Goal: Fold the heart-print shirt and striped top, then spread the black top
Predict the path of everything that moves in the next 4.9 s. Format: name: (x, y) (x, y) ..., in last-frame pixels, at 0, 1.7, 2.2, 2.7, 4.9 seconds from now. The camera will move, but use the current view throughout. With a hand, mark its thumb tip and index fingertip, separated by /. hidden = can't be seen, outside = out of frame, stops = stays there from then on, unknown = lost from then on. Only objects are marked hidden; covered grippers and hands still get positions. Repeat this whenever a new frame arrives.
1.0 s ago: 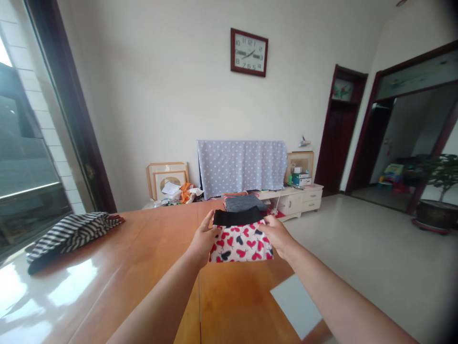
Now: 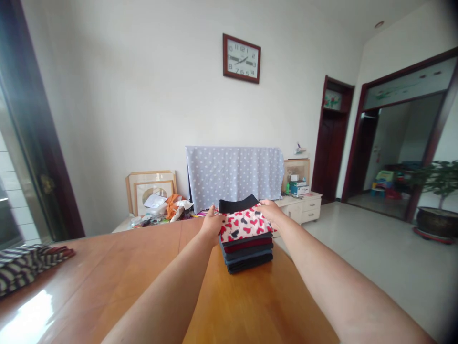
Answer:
left hand: (231, 214)/(214, 209) (238, 229)/(239, 222) (236, 234)/(240, 225) (201, 245)/(205, 247) outside
right hand: (254, 211)/(254, 206) (244, 219)/(241, 215) (244, 220)/(241, 217) (245, 228)/(241, 228) unknown

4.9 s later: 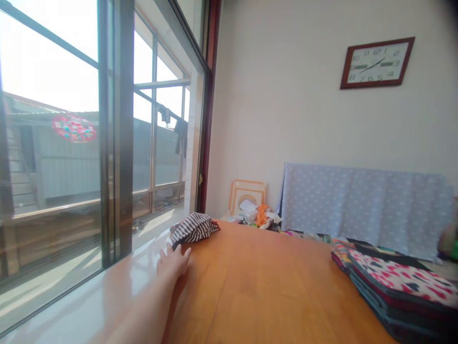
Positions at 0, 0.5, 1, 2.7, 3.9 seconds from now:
black-and-white striped top: (194, 228) (197, 234) hidden outside outside
left hand: (190, 250)/(180, 247) (220, 275)/(212, 270) unknown

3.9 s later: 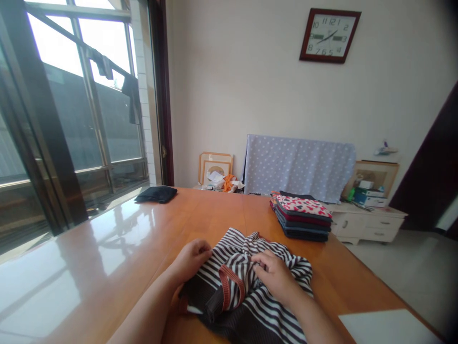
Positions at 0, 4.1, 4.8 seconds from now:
black-and-white striped top: (250, 282) (229, 256) (229, 256)
black top with floral embroidery: (157, 194) (127, 199) (145, 240)
left hand: (212, 252)/(211, 255) (125, 170)/(126, 166) (143, 233)/(136, 235)
right hand: (258, 265)/(252, 259) (231, 243)/(233, 238) (232, 243)/(233, 239)

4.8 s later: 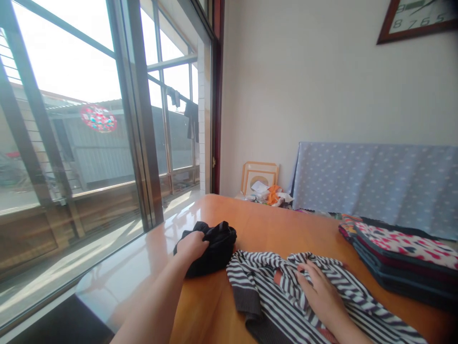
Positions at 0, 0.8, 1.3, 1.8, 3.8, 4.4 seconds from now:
black top with floral embroidery: (211, 248) (194, 281) (212, 286) (257, 282) (239, 238) (239, 238)
left hand: (210, 242)/(205, 243) (206, 202)/(207, 202) (215, 246)/(212, 252) (169, 234)/(167, 233) (266, 258)/(268, 251) (236, 233)/(229, 230)
right hand: (301, 274)/(299, 267) (230, 254)/(229, 255) (261, 234)/(260, 234) unknown

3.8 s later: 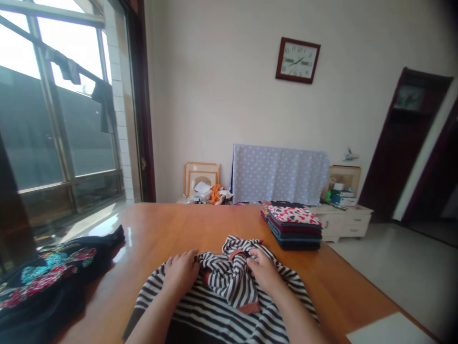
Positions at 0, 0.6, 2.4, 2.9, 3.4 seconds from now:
black-and-white striped top: (225, 296) (230, 288) (223, 298) (223, 304) (221, 304)
left hand: (197, 264)/(200, 256) (159, 248)/(152, 247) (169, 242)/(151, 236) (181, 249)/(169, 238) (164, 265)/(151, 247)

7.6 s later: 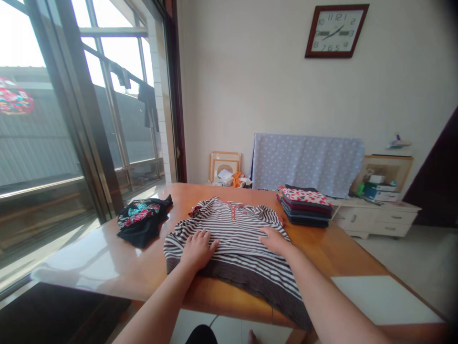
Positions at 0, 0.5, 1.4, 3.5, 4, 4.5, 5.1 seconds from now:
black-and-white striped top: (233, 244) (237, 244) (231, 257) (229, 261) (223, 251) (224, 240) (222, 245)
left hand: (218, 241)/(212, 234) (222, 257)/(217, 262) (224, 285)/(216, 289) (168, 244)/(166, 244) (178, 223)/(177, 225) (185, 213)/(181, 215) (175, 205)/(173, 202)
right hand: (261, 238)/(259, 231) (283, 260)/(287, 271) (291, 285)/(303, 301) (286, 278)/(297, 288) (254, 243)/(252, 242) (250, 236)/(248, 231) (250, 235)/(248, 229)

